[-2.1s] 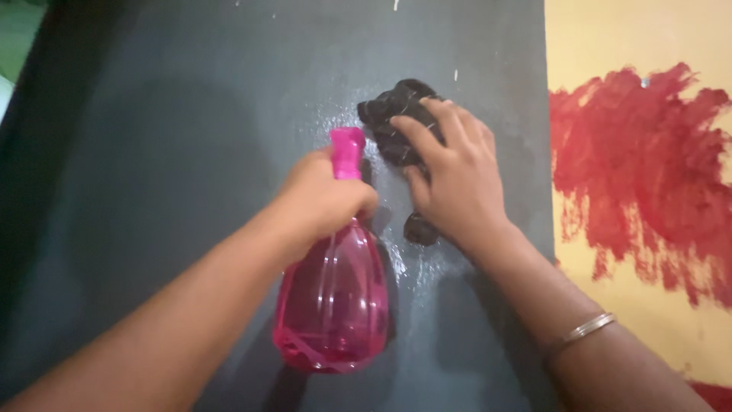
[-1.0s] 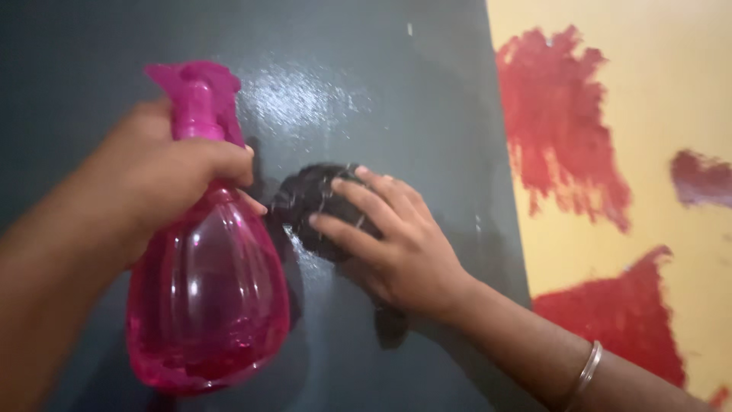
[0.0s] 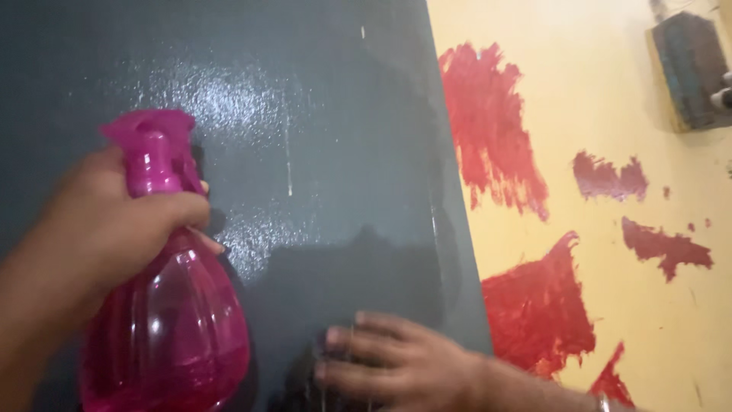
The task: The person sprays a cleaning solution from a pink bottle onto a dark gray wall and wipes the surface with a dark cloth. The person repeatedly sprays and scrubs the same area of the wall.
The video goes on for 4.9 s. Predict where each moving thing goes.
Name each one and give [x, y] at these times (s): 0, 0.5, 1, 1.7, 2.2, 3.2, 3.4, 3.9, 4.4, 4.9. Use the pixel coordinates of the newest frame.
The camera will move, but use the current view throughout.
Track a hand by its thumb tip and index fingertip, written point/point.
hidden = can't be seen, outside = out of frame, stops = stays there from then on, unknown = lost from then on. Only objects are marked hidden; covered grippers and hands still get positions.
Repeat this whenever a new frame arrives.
pink spray bottle: [164, 272] [174, 271] [145, 248] [138, 265] [101, 287] [146, 262] [183, 251] [197, 257] [196, 267] [205, 280]
dark checked cloth: [326, 383] [320, 24] [359, 26] [261, 42] [149, 110] [305, 91] [287, 124] [321, 133] [330, 91] [370, 203]
left hand: [204, 216]/[200, 194] [209, 213]/[196, 195] [176, 187]/[161, 173] [166, 204]/[146, 176] [129, 228]/[109, 193] [181, 195]/[161, 162] [214, 182]/[193, 111] [220, 202]/[182, 146] [218, 207]/[179, 147] [224, 219]/[192, 165]
right hand: outside/[350, 402] [301, 56]/outside [353, 68]/[353, 3] [284, 89]/[251, 19] [183, 164]/[123, 106] [320, 138]/[291, 81] [306, 174]/[284, 118] [332, 185]/[313, 128] [338, 139]/[323, 77] [391, 230]/[359, 208]

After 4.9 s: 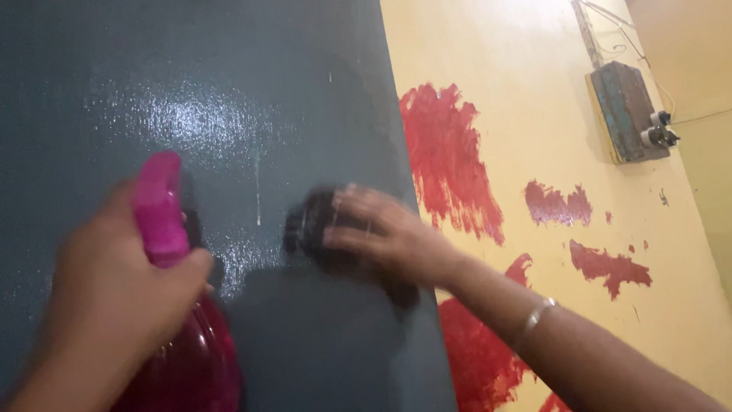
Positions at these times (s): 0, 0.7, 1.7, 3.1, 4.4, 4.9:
pink spray bottle: [174, 309] [198, 324] [197, 324] [224, 304] [236, 315] [244, 320]
dark checked cloth: [335, 232] [342, 366] [310, 316] [339, 146] [363, 215] [365, 217]
left hand: [195, 251]/[166, 200] [220, 282]/[191, 224] [219, 279]/[192, 229] [252, 255]/[237, 222] [261, 259]/[245, 210] [269, 262]/[242, 216]
right hand: [356, 257]/[325, 238] [381, 408]/[346, 400] [344, 336]/[307, 327] [348, 181]/[336, 135] [363, 255]/[361, 208] [364, 255]/[362, 210]

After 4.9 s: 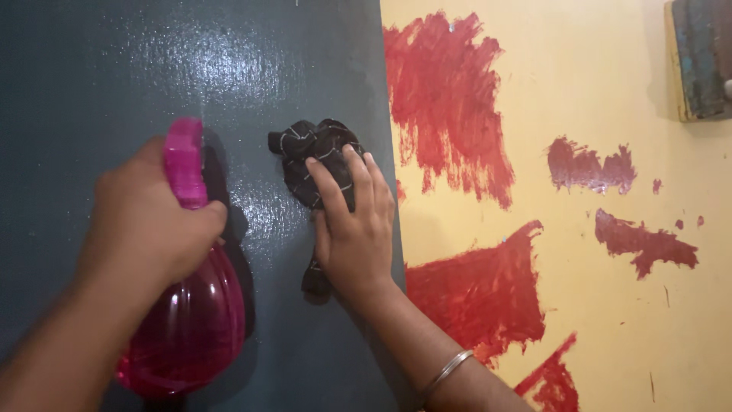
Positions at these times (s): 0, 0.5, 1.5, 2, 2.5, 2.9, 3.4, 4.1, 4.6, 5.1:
pink spray bottle: [185, 265] [192, 263] [200, 263] [197, 272] [203, 272] [142, 243] [112, 249] [142, 250] [125, 204] [118, 180]
dark checked cloth: [320, 169] [322, 171] [298, 211] [248, 80] [308, 99] [243, 170] [192, 113] [257, 329] [197, 79] outside
left hand: [213, 211]/[189, 161] [216, 213]/[188, 169] [221, 205]/[196, 166] [213, 208]/[192, 174] [216, 223]/[201, 178] [170, 193]/[160, 167] [150, 199]/[142, 163] [169, 208]/[162, 168] [153, 157]/[144, 125] [149, 130]/[133, 98]
right hand: [322, 210]/[313, 161] [321, 214]/[314, 163] [304, 250]/[291, 200] [256, 131]/[236, 65] [313, 138]/[307, 79] [263, 222]/[237, 181] [207, 154]/[168, 104] [261, 346]/[223, 330] [222, 122]/[173, 70] [224, 24]/outside

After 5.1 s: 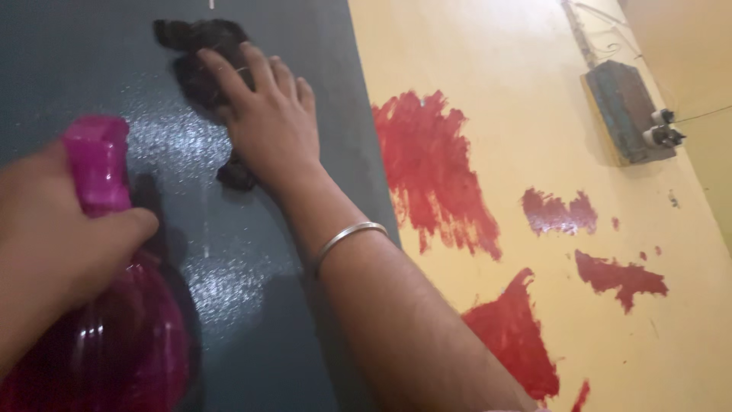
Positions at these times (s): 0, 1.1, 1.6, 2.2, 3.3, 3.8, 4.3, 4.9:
pink spray bottle: [105, 280] [124, 293] [133, 294] [78, 279] outside outside outside outside
dark checked cloth: [214, 71] [337, 157] [314, 44] [121, 84] [215, 97] [79, 36] [141, 343] [189, 349]
left hand: [145, 221]/[128, 189] [153, 228]/[134, 197] [154, 227]/[142, 197] [118, 217]/[85, 186] [52, 240]/[48, 201] [26, 217]/[6, 200] [12, 160]/outside [57, 244]/[45, 215]
right hand: [223, 112]/[205, 46] [324, 187]/[348, 135] [294, 64]/[323, 14] [154, 136]/[102, 68] [239, 141]/[207, 79] [114, 82]/[52, 11] [119, 368]/[50, 346] [224, 362]/[147, 381]

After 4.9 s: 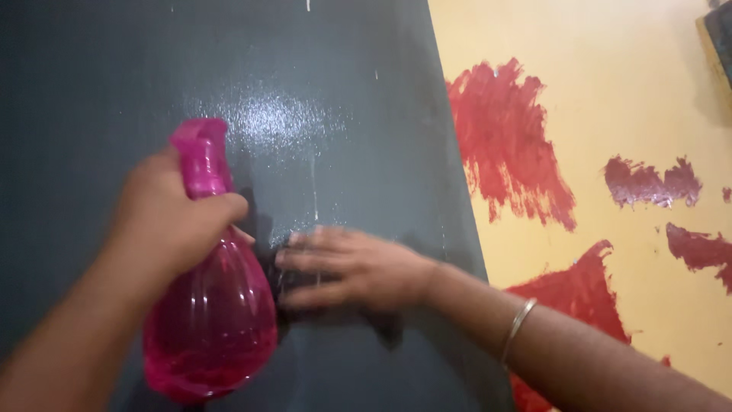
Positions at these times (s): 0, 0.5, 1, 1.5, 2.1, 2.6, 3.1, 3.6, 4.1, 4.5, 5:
pink spray bottle: [209, 263] [239, 267] [243, 270] [245, 288] [243, 300] [227, 322] [188, 316] [161, 288] [171, 300] [165, 295] [209, 321]
dark checked cloth: [311, 284] [320, 109] [322, 246] [338, 185] [346, 226] [327, 155] [307, 339] [270, 123] [297, 331] [284, 183] outside
left hand: [237, 206]/[228, 187] [261, 213]/[249, 178] [260, 221]/[246, 192] [262, 240]/[247, 205] [261, 255]/[244, 211] [254, 269]/[242, 208] [217, 258]/[211, 231] [194, 233]/[185, 211] [201, 240]/[186, 210] [196, 246]/[179, 214] [241, 259]/[232, 237]
right hand: [334, 296]/[289, 302] [331, 146]/[316, 95] [335, 285]/[313, 254] [368, 219]/[338, 188] [358, 265]/[343, 226] [341, 193]/[322, 145] [336, 352]/[287, 358] [282, 163]/[258, 115] [324, 349]/[274, 360] [304, 217]/[272, 182] outside

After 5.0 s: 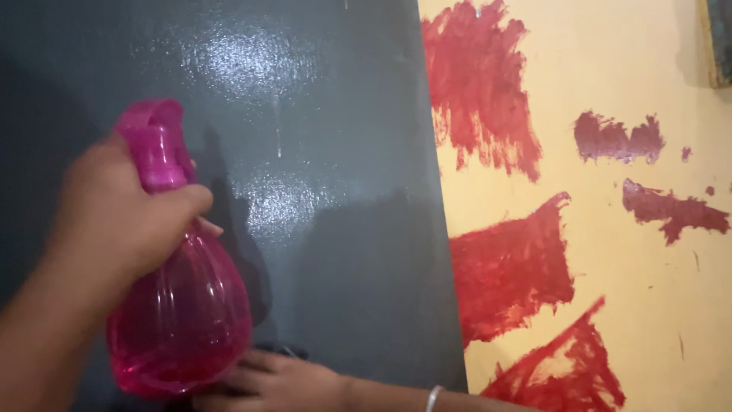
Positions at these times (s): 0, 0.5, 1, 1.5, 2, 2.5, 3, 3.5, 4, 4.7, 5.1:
pink spray bottle: [172, 252] [178, 272] [189, 270] [193, 272] [195, 262] [179, 239] [165, 209] [167, 199] [168, 196] [164, 192] [159, 192]
dark checked cloth: [254, 375] [321, 200] [314, 354] [323, 135] [293, 195] [280, 145] [324, 72] [284, 45] [227, 126] outside outside
left hand: [201, 195]/[191, 174] [206, 218]/[196, 194] [219, 216]/[211, 201] [217, 232]/[205, 216] [218, 220]/[205, 210] [198, 199]/[180, 179] [181, 158]/[156, 115] [188, 158]/[156, 106] [182, 148]/[149, 96] [174, 140]/[145, 95] [174, 139]/[149, 104]
right hand: outside/[212, 398] [343, 234]/[306, 209] [331, 400]/[297, 389] [346, 169]/[317, 133] [323, 219]/[288, 204] [306, 181]/[272, 148] [344, 112]/[322, 63] [296, 91]/[274, 33] [261, 150]/[211, 121] outside [252, 33]/outside

